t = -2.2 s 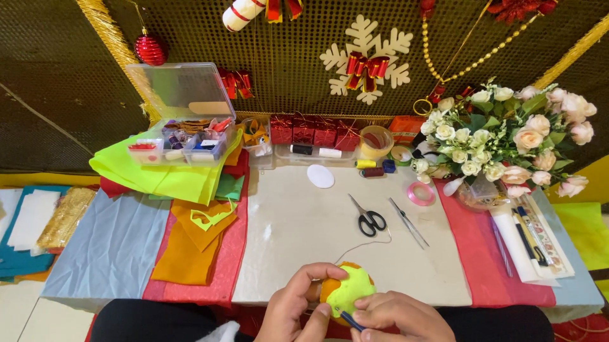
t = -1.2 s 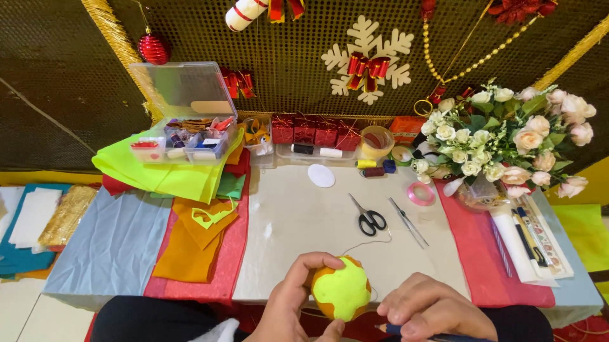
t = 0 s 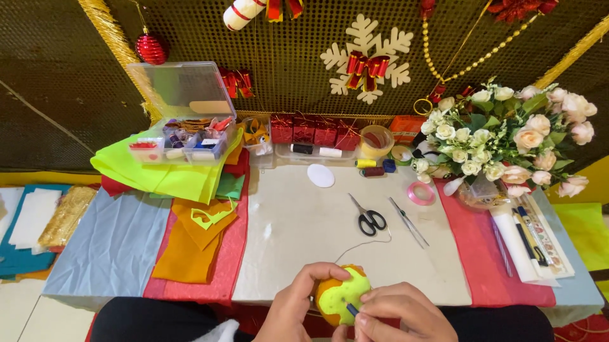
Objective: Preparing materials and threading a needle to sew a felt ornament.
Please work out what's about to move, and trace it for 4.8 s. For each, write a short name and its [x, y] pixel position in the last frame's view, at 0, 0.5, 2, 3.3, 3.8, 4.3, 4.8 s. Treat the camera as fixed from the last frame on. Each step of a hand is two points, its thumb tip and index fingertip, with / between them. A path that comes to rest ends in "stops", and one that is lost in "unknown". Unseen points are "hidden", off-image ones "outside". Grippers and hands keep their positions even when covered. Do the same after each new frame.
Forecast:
dark blue pencil: [361, 318] [378, 318] [370, 334] [360, 325] [367, 333] [360, 330] [360, 333]
left hand: [337, 332]/[342, 280] [331, 331]/[339, 275] [329, 330]/[338, 270] stops
right hand: [361, 329]/[363, 317] [384, 322]/[381, 313] outside [359, 337]/[360, 328] outside/[370, 331] [360, 341]/[363, 330] [360, 341]/[364, 334]

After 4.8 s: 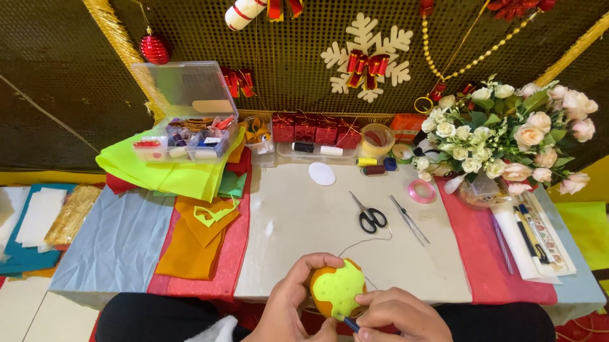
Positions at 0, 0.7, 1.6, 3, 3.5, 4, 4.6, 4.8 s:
orange and neon yellow felt ornament: [338, 289] [338, 287] [336, 288] [335, 301] stops
dark blue pencil: [360, 330] [372, 327] [370, 322] [418, 328] [371, 316] [368, 316] [375, 318] [375, 316]
left hand: [326, 326]/[338, 265] [332, 308]/[337, 264] [332, 309]/[338, 267] [323, 308]/[338, 278] [325, 317]/[341, 288] [324, 316]/[340, 286] [324, 312]/[336, 280] [324, 314]/[336, 280]
right hand: [360, 338]/[363, 330] [374, 336]/[376, 325] [371, 333]/[372, 324] [385, 325]/[392, 319] [366, 328]/[370, 323] [361, 326]/[365, 322] [377, 330]/[376, 318] [368, 329]/[372, 324]

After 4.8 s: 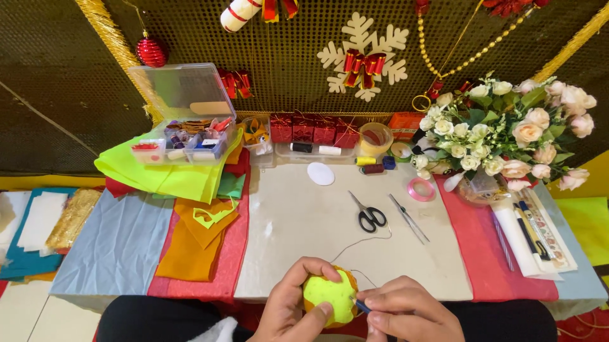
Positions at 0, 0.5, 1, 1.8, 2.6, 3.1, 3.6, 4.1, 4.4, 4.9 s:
dark blue pencil: [373, 314] [371, 312] [385, 312] [363, 315] [372, 327] [368, 327] [373, 330] [374, 324] [371, 327] [364, 325]
right hand: [367, 328]/[370, 322] [363, 327]/[367, 322] [384, 325]/[385, 314] [357, 334]/[360, 324] [373, 341]/[372, 329] [363, 341]/[366, 327] outside/[377, 330] [379, 329]/[376, 323] [375, 335]/[372, 324] [358, 337]/[367, 330]

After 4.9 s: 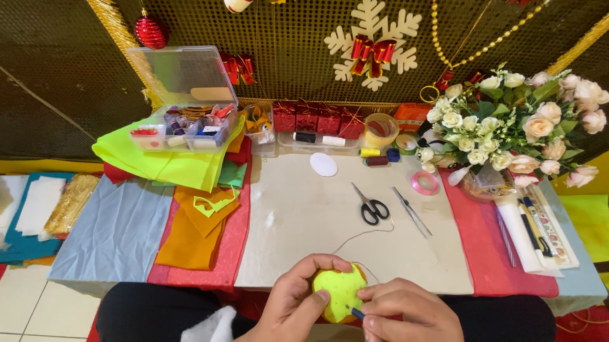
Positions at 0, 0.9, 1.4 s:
right hand: [361, 331]/[370, 324] [367, 326]/[368, 314] [375, 330]/[376, 320]

